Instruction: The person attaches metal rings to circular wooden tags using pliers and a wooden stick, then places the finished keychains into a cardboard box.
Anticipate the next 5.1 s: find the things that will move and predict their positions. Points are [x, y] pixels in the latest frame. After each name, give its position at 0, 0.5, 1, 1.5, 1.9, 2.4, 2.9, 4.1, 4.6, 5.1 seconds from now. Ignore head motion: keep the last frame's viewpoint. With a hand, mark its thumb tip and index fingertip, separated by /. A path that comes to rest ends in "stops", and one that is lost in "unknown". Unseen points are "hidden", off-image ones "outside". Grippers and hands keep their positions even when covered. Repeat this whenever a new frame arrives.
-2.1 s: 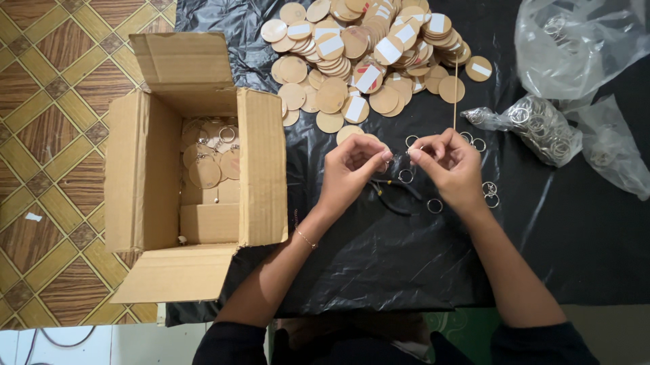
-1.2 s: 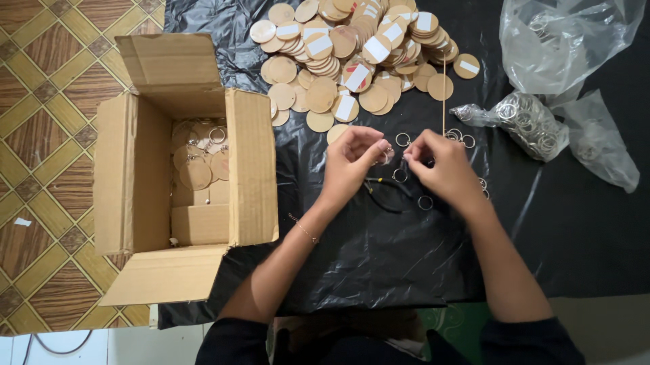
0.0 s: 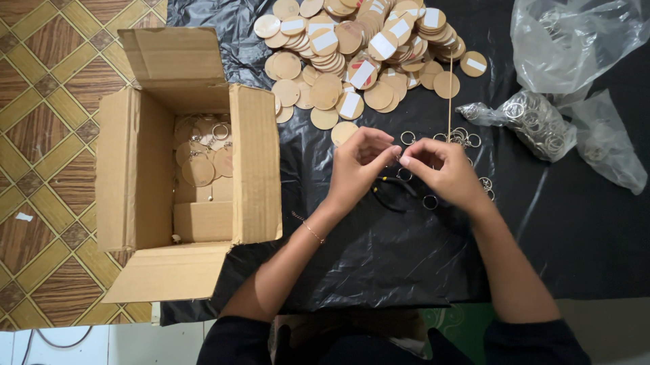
round wooden tag: hidden hidden hidden hidden hidden hidden hidden [362, 144] [379, 153] [381, 156]
metal key ring with short chain: [391, 160] [390, 162] [390, 157] [389, 153] [389, 149] [382, 151] hidden [313, 134] stops
left hand: [398, 148]/[390, 136] [397, 151]/[390, 135] [399, 155]/[399, 139] [397, 153]/[394, 135] [392, 144]/[383, 124] [394, 147]/[385, 127] [385, 138]/[376, 121] [370, 158]/[361, 127] [393, 160]/[390, 148] [394, 163]/[395, 151]
right hand: [404, 162]/[403, 161] [407, 153]/[405, 151] [406, 157]/[403, 159] [402, 159]/[402, 162] [411, 150]/[410, 150] [406, 157]/[404, 158] [401, 166]/[399, 166] [401, 154]/[399, 155] [400, 160]/[398, 164] [399, 160]/[397, 163]

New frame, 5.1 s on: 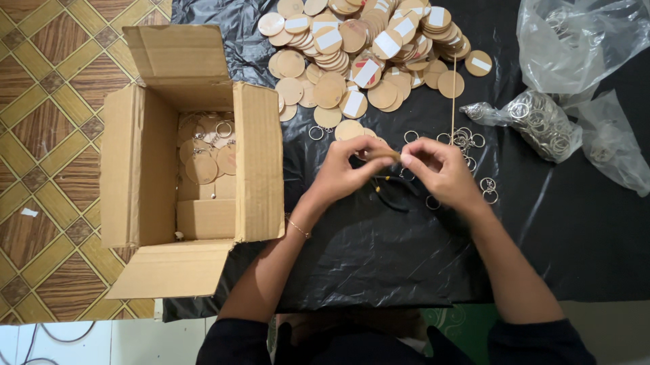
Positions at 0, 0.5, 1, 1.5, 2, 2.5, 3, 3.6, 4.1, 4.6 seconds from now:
round wooden tag: [384, 155] [391, 165] [374, 145] [370, 143] [375, 147] [390, 158] [396, 164] stops
left hand: [397, 163]/[399, 151] [393, 154]/[394, 147] [374, 140]/[374, 137] [372, 135]/[371, 135] [378, 140]/[375, 139] [393, 151]/[390, 150] [397, 161]/[396, 157] stops
right hand: [402, 160]/[400, 163] [399, 151]/[399, 154] [412, 161]/[415, 155] [418, 159]/[421, 155] [419, 157]/[422, 156] [414, 150]/[414, 142] [410, 154]/[415, 145] [407, 157]/[410, 150] [409, 152]/[411, 146] [412, 149]/[412, 143]

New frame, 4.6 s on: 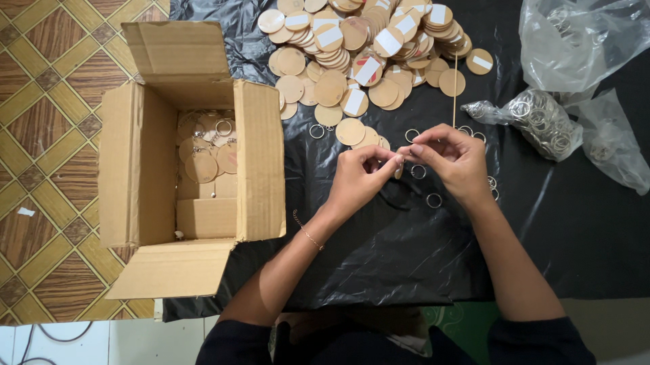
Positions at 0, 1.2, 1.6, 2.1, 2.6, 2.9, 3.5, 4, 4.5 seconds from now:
black pliers with yellow trim: [393, 189] [393, 189] [393, 189] [393, 189] [393, 189] [393, 189] [384, 186] [407, 152] [408, 139]
round wooden tag: [399, 165] [391, 158] [394, 158] [396, 163] [397, 164] [395, 161] [361, 134] [358, 135] [373, 139]
tiny metal jump ring: hidden hidden hidden [402, 151] [400, 153] [399, 151] hidden hidden [376, 137]
left hand: [399, 161]/[399, 156] [394, 152]/[390, 152] [394, 154]/[392, 152] [397, 158]/[392, 157] [398, 159]/[393, 158] [394, 157]/[389, 155] [358, 127]/[356, 128] [353, 126]/[353, 126] [371, 137]/[369, 137]
right hand: [413, 147]/[413, 141] [404, 155]/[402, 150] [405, 155]/[402, 150] [409, 153]/[414, 141] [405, 154]/[412, 143] [406, 153]/[412, 143] [392, 203]/[404, 193] [407, 171]/[409, 166] [409, 159]/[417, 152]

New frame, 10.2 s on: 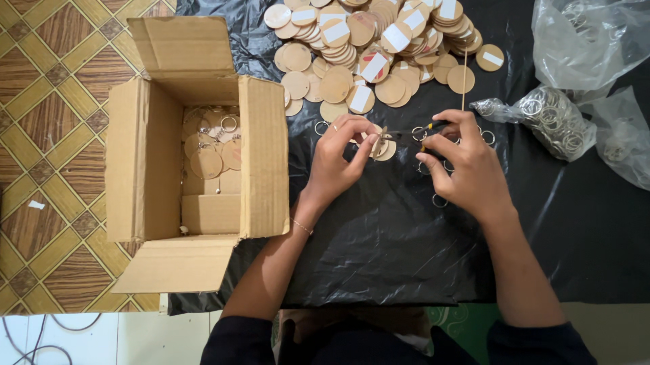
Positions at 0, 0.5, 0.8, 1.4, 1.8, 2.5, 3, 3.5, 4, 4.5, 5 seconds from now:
black pliers with yellow trim: [417, 138] [416, 139] [417, 139] [416, 140] [416, 139] [416, 141] [417, 140] [417, 141] [417, 142] [407, 147] [406, 148]
right hand: [420, 155]/[427, 147] [421, 154]/[427, 147] [422, 155]/[428, 148] [421, 155]/[427, 151] [423, 154]/[429, 151] [427, 156]/[431, 157] [425, 158]/[430, 153] [424, 157]/[429, 153] [425, 155]/[429, 157] [410, 162]/[417, 160] [407, 163]/[413, 163]

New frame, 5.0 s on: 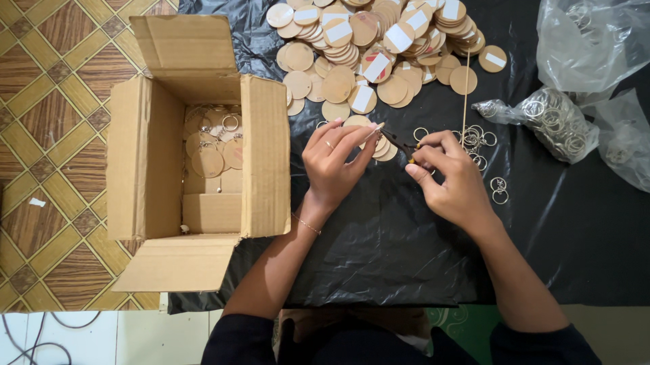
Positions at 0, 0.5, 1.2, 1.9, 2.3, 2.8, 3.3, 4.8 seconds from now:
black pliers with yellow trim: [408, 149] [403, 152] [418, 139] [422, 139] [424, 140] [424, 140] [422, 140] [434, 142]
round wooden tag: [373, 136] [371, 136] [381, 140] [387, 145] [388, 145] [389, 145] [386, 145] [390, 151]
tiny metal jump ring: [380, 128] [378, 127] [386, 133] [394, 139] [395, 140] [395, 140] [393, 140] hidden
left hand: [377, 132]/[375, 129] [377, 131]/[374, 127] [380, 134]/[380, 128] [387, 139]/[388, 138] stops
right hand: [409, 164]/[415, 164] [405, 166]/[412, 167] [419, 155]/[426, 150] [423, 156]/[432, 151] [427, 156]/[434, 153] [426, 155]/[434, 153] [427, 156]/[435, 156] [401, 168]/[415, 158]

